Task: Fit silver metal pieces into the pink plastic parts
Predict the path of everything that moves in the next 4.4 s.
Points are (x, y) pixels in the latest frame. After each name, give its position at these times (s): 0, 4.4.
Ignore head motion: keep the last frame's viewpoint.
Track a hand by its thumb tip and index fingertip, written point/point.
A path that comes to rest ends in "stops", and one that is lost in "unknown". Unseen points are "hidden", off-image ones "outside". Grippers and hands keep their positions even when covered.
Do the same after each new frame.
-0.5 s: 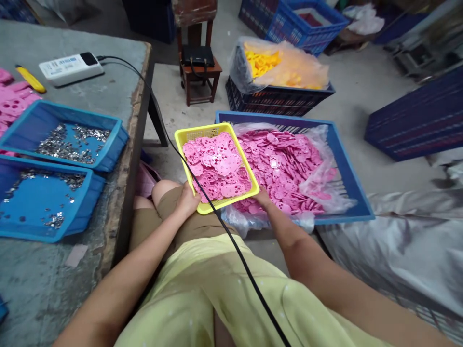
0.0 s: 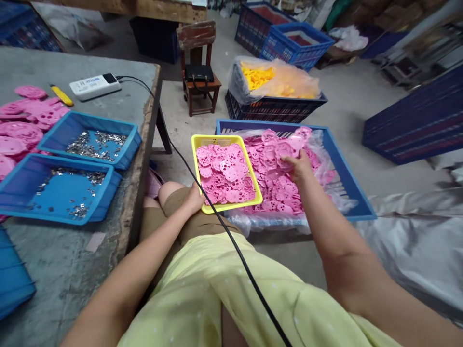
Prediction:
yellow plastic basket: (226, 173) outside
batch of pink plastic parts: (225, 173) outside
left hand: (210, 194)/(206, 185) (203, 204)/(205, 195)
right hand: (279, 158)/(288, 148) (156, 8)/outside

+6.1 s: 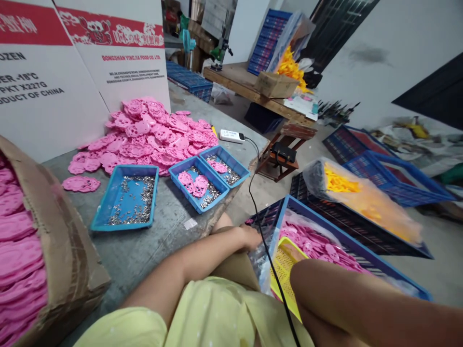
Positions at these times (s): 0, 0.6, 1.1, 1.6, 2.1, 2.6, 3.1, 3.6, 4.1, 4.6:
pink plastic part: (218, 165) (218, 165) (220, 172) (209, 168) (198, 176) (183, 186) (180, 180) (144, 273) (134, 291) (127, 291)
pair of pink plastic parts: (193, 183) (193, 183) (193, 183) (193, 183) (193, 183) (193, 183) (193, 183) (193, 183) (170, 210) (169, 209)
blue tray of metal pieces: (128, 198) (128, 198) (128, 198) (128, 200) (131, 216) (119, 233) (111, 235) (83, 254) stops
left hand: (256, 250)/(256, 244) (265, 258)/(266, 244) (226, 231)/(231, 223) (152, 238)/(154, 221) (158, 249)/(166, 230) (152, 256)/(161, 233) (157, 253)/(158, 232) (157, 272)/(162, 257) (146, 286)/(151, 266) (140, 288)/(146, 270)

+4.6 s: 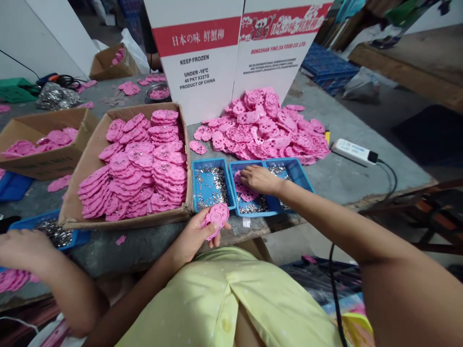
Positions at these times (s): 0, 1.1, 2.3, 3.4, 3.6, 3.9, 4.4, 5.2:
pink plastic part: (216, 218) (215, 214) (216, 217) (210, 211) (213, 211) (213, 207) (216, 186) (213, 184)
left hand: (224, 221)/(223, 216) (220, 220)/(222, 213) (222, 223)/(223, 218) (217, 216)/(217, 211) (221, 216)/(220, 213) (220, 211)/(219, 207) (227, 195)/(222, 188) (232, 191)/(218, 184)
right hand: (243, 181)/(243, 182) (242, 179)/(244, 180) (253, 187)/(250, 187) (223, 196)/(225, 199) (229, 196)/(231, 198) (226, 193)/(229, 194) (227, 187)/(224, 190) (224, 188)/(221, 189)

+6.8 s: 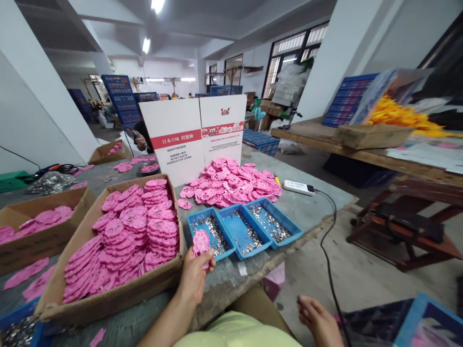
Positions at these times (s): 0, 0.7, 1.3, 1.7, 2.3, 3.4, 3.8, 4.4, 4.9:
pink plastic part: (202, 243) (217, 214) (211, 220) (213, 222) (212, 228) (208, 235) (207, 236) (217, 235) (217, 240)
small silver metal piece: hidden hidden (220, 227) (225, 223) (224, 238) (220, 238) (219, 242) (223, 238) (225, 238)
left hand: (217, 249)/(207, 249) (233, 218)/(220, 214) (226, 226)/(214, 217) (228, 225)/(218, 224) (229, 230)/(217, 230) (220, 243)/(211, 238) (221, 243)/(211, 240) (223, 240)/(217, 227) (231, 250)/(215, 232)
right hand: (296, 293)/(300, 306) (245, 194)/(245, 193) (221, 230)/(221, 233) (225, 219)/(229, 227) (221, 235)/(231, 240) (217, 238)/(224, 242) (217, 239)/(224, 244) (222, 235)/(226, 240) (224, 236)/(229, 244)

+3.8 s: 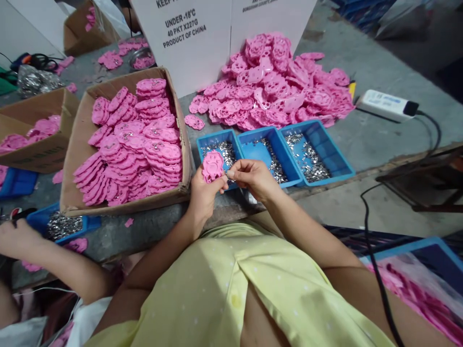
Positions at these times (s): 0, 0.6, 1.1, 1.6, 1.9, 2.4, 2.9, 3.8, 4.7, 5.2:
pink plastic part: (213, 166) (225, 167) (225, 173) (225, 175) (225, 174) (228, 175) (228, 176) (222, 173) (209, 175) (207, 174)
small silver metal piece: (226, 174) (233, 170) (236, 172) (234, 174) (234, 174) (236, 175) (236, 176) hidden hidden hidden
left hand: (229, 176)/(217, 170) (233, 174)/(227, 156) (242, 188)/(223, 163) (242, 190)/(225, 167) (243, 188)/(226, 166) (242, 193)/(228, 166) (243, 194)/(230, 166) (233, 180)/(218, 156) (217, 180)/(209, 168) (213, 181)/(203, 161)
right hand: (224, 173)/(233, 176) (232, 167)/(237, 172) (235, 170)/(240, 178) (233, 172)/(238, 178) (233, 172)/(239, 177) (235, 173)/(241, 177) (235, 174)/(242, 179) (248, 165)/(249, 167) (255, 166)/(248, 165) (251, 165)/(244, 164)

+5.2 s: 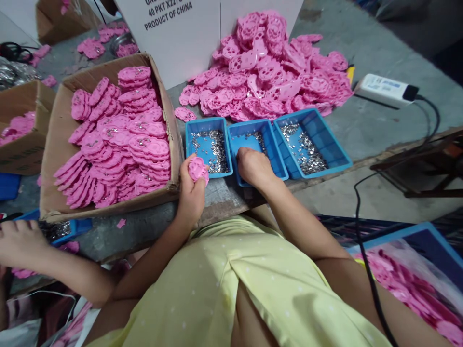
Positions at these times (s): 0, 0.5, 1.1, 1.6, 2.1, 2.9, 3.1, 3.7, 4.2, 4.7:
pink plastic part: (198, 171) (208, 174) (221, 161) (217, 163) (214, 161) (217, 163) (223, 163) (233, 160) (235, 161) (237, 162)
small silver metal piece: hidden (242, 154) (237, 165) (236, 165) (232, 164) (233, 169) (242, 162) (240, 166) (242, 167) (244, 167)
left hand: (204, 178)/(194, 158) (215, 178)/(213, 164) (245, 169)/(229, 156) (244, 167)/(227, 153) (238, 167)/(224, 151) (238, 173)/(225, 156) (237, 178)/(227, 156) (240, 176)/(233, 152) (240, 177)/(235, 150) (245, 179)/(232, 143)
right hand: (244, 159)/(238, 158) (243, 156)/(241, 156) (235, 161)/(241, 170) (239, 167)/(230, 166) (238, 171)/(226, 164) (233, 169)/(239, 176) (239, 162)/(242, 169) (237, 166)/(241, 169) (240, 166)/(242, 169) (240, 166)/(247, 172)

